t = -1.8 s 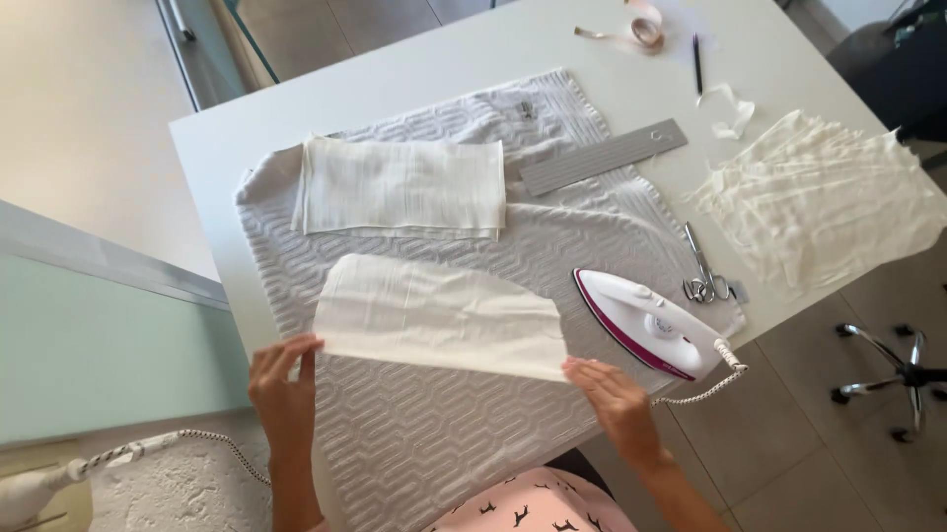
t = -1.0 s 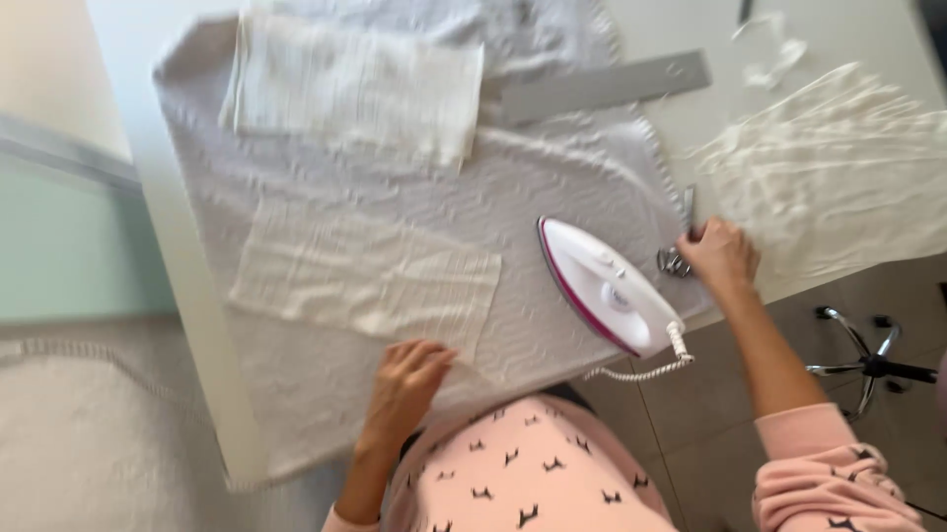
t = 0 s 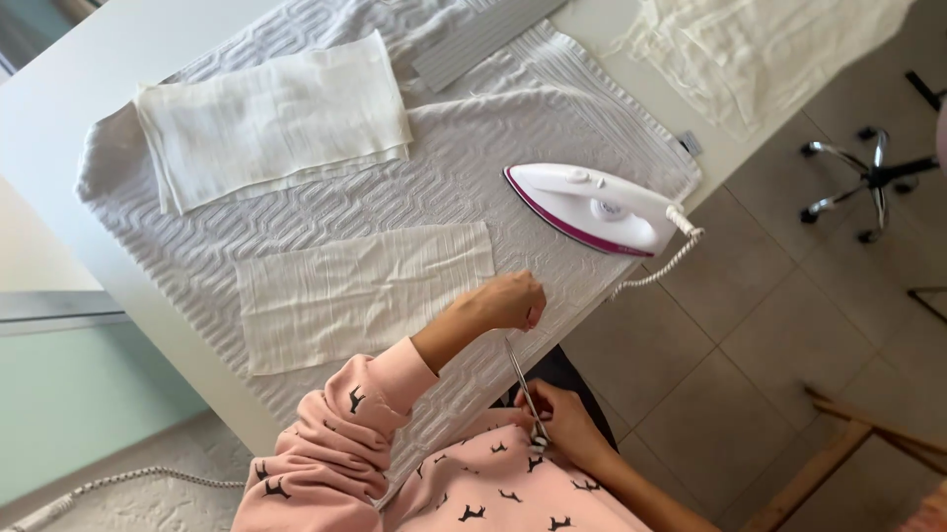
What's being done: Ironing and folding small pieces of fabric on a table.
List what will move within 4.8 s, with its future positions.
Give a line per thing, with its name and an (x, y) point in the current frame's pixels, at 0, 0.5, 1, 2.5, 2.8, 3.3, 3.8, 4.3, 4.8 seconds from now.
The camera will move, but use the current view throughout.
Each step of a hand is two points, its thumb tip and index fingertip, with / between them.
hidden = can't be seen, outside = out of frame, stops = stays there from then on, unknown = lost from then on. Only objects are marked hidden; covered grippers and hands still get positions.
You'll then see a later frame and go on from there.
white and magenta iron: (595, 210) (595, 210) (595, 210) (515, 329) (425, 320) (336, 390) (287, 393) (316, 334) (425, 299)
metal scissors: (528, 399) (515, 387) (557, 412) (694, 147) stops
left hand: (524, 327)/(534, 324) (525, 330)/(533, 329) (563, 325)/(571, 324) (304, 380)/(249, 398) (291, 387)/(240, 395) (274, 399)/(230, 403) (254, 428)/(214, 430) (248, 392)/(230, 369) (319, 315)/(287, 293)
right hand: (512, 420)/(520, 411) (491, 391)/(503, 393) (547, 428)/(552, 411) (524, 318)/(534, 297) (435, 292)/(468, 292) (358, 369)/(391, 347) (306, 373)/(328, 352) (329, 309)/(352, 296) (438, 287)/(472, 289)

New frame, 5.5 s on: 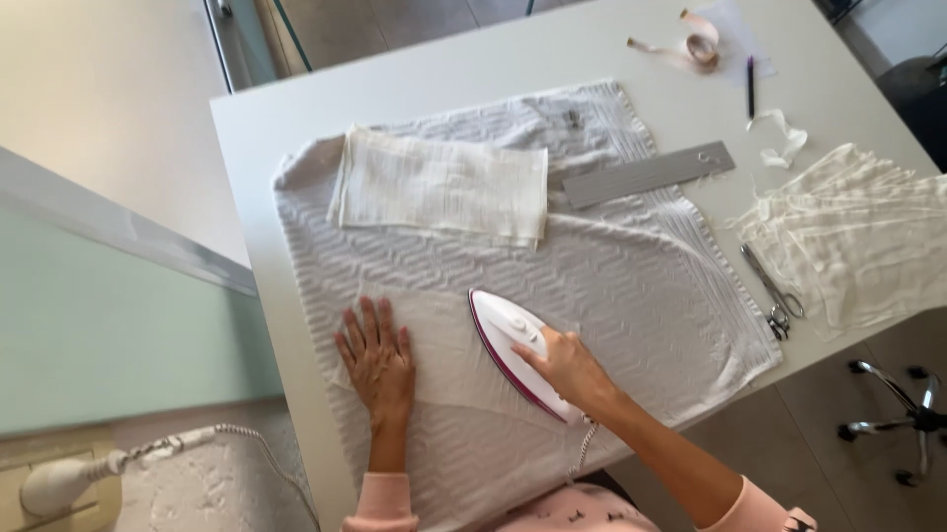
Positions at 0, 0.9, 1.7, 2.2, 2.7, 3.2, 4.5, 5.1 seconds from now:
white rectangular fabric piece: (451, 355) (451, 355) (451, 355) (451, 355) (451, 355) (451, 355) (451, 355) (497, 389)
white and magenta iron: (525, 355) (494, 366) (563, 374) (437, 371) (401, 365) (447, 352) (698, 333) (698, 333)
left hand: (405, 330)/(384, 301) (418, 331)/(390, 304) (480, 329)/(455, 293) (341, 382)/(303, 359) (329, 396)/(286, 376) (330, 395)/(288, 376) (465, 346)/(469, 357) (609, 456)/(598, 442)
right hand: (513, 341)/(539, 355) (482, 360)/(507, 352) (556, 371)/(573, 376) (423, 372)/(444, 369) (381, 363)/(413, 348) (432, 342)/(459, 331) outside (610, 348)/(611, 349)

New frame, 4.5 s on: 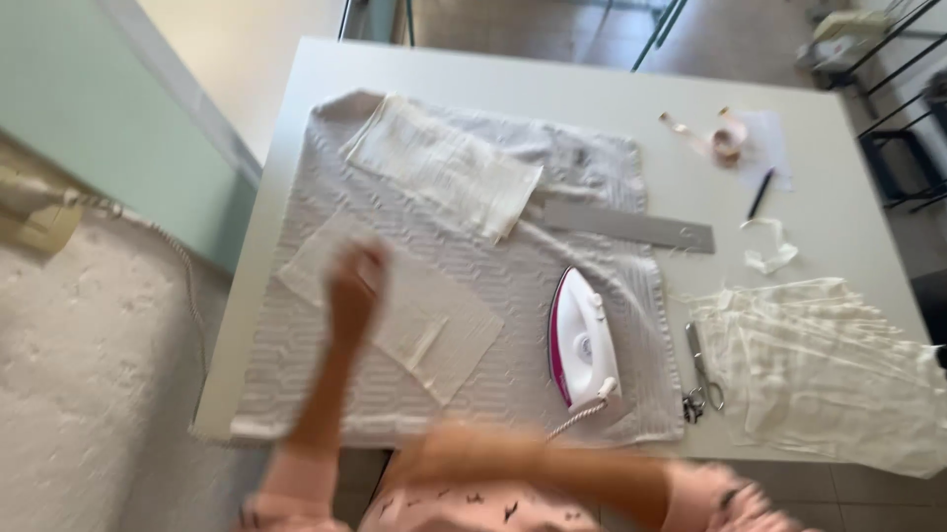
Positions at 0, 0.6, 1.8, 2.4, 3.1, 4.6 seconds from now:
white rectangular fabric piece: (397, 307) (400, 328) (382, 325) (379, 315) stops
white and magenta iron: (582, 343) (582, 343) (582, 343) (582, 343) (582, 343) (542, 339)
left hand: (375, 250)/(374, 261) (466, 425)/(462, 408) (503, 345)/(492, 341) (491, 338)/(493, 334) (494, 344)/(499, 334) (474, 375)/(467, 367)
right hand: (417, 472)/(388, 481) (511, 342)/(511, 341) (507, 332)/(504, 323) (504, 324)/(501, 317) (594, 318)/(616, 333) (538, 340)/(550, 334)

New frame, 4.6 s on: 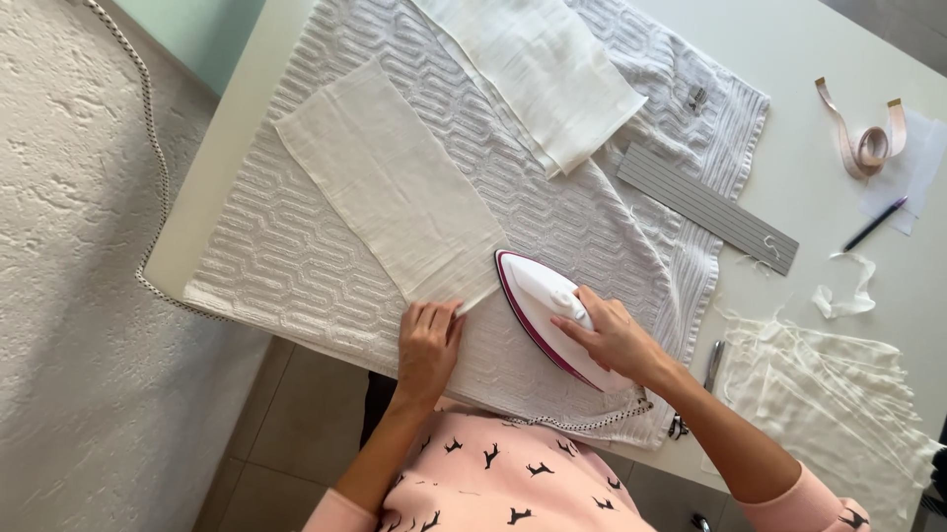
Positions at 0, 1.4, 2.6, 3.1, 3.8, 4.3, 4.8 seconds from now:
white and magenta iron: (559, 319) (531, 321) (491, 343) (475, 345) (479, 336) (490, 318) (500, 307)
left hand: (467, 316)/(463, 305) (434, 333)/(418, 344) (423, 338)/(409, 317) (379, 317)/(390, 325) (398, 338)/(427, 328) stops
right hand: (556, 321)/(571, 318) (512, 325)/(531, 329) (475, 357)/(501, 353) (455, 350)/(474, 347) (469, 339)/(488, 342) (480, 314)/(507, 331) (494, 300)/(517, 322)

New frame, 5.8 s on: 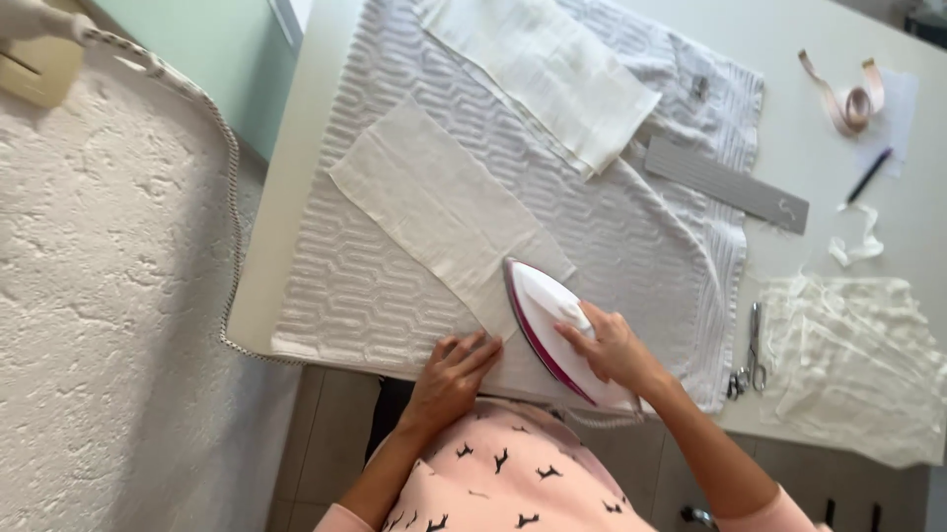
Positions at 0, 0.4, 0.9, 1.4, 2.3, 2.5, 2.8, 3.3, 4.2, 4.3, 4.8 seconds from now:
white rectangular fabric piece: (448, 219) (448, 219) (448, 219) (446, 226) (481, 25) (428, 20) (456, 184) (456, 240) stops
white and magenta iron: (559, 330) (554, 345) (661, 337) (669, 338) stops
left hand: (482, 361)/(502, 349) (455, 331)/(472, 333) (513, 221)/(522, 186) (358, 176)/(330, 158) (414, 13)/outside (378, 90)/(391, 56) (411, 262)/(409, 250) (431, 338)/(408, 300) (516, 355)/(511, 347) (515, 351)/(509, 349) (515, 348)/(503, 350)
right hand: (552, 328)/(575, 341) (543, 350)/(561, 347) (658, 325)/(667, 335) (474, 257)/(475, 243) (521, 112)/(512, 78) (508, 124)/(507, 51) (492, 256)/(487, 245) (509, 329)/(523, 302) (524, 352)/(525, 346) stops

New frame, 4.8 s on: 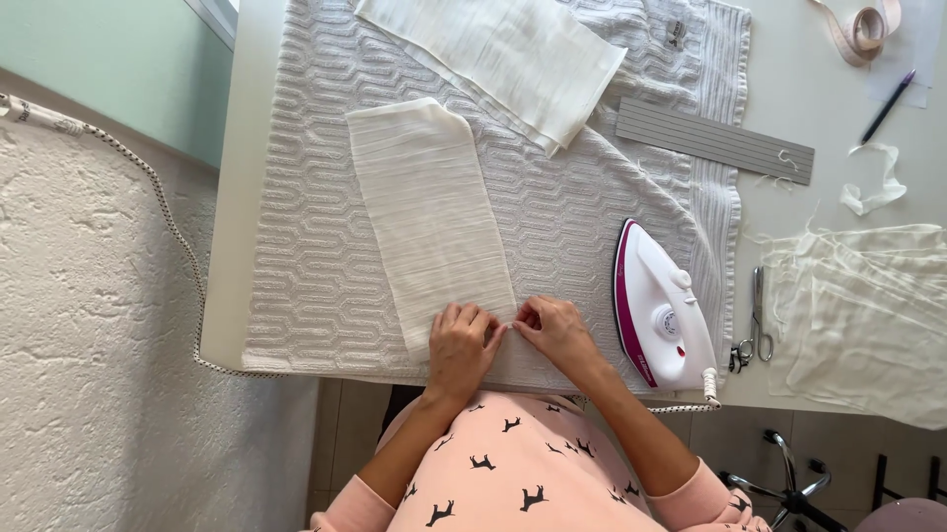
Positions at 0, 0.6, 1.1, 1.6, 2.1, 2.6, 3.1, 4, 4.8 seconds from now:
white and magenta iron: (660, 309) (658, 309) (593, 342) (576, 333) (566, 332) (542, 336) (511, 342) (480, 350) (511, 344)
left hand: (506, 327)/(495, 331) (506, 328)/(492, 330) (502, 324)/(488, 328) (446, 342)/(439, 341) (413, 346)/(405, 352) (416, 346)/(401, 354) (413, 349)/(398, 355) (368, 337)/(368, 336) (431, 385)/(428, 367)
right hand: (516, 328)/(520, 322) (658, 297)/(670, 321) (583, 362)/(610, 359) (569, 356)/(594, 348) (559, 354)/(583, 349) (533, 360)/(558, 351) (496, 369)/(524, 357) (464, 384)/(492, 364) (490, 369)/(523, 356)

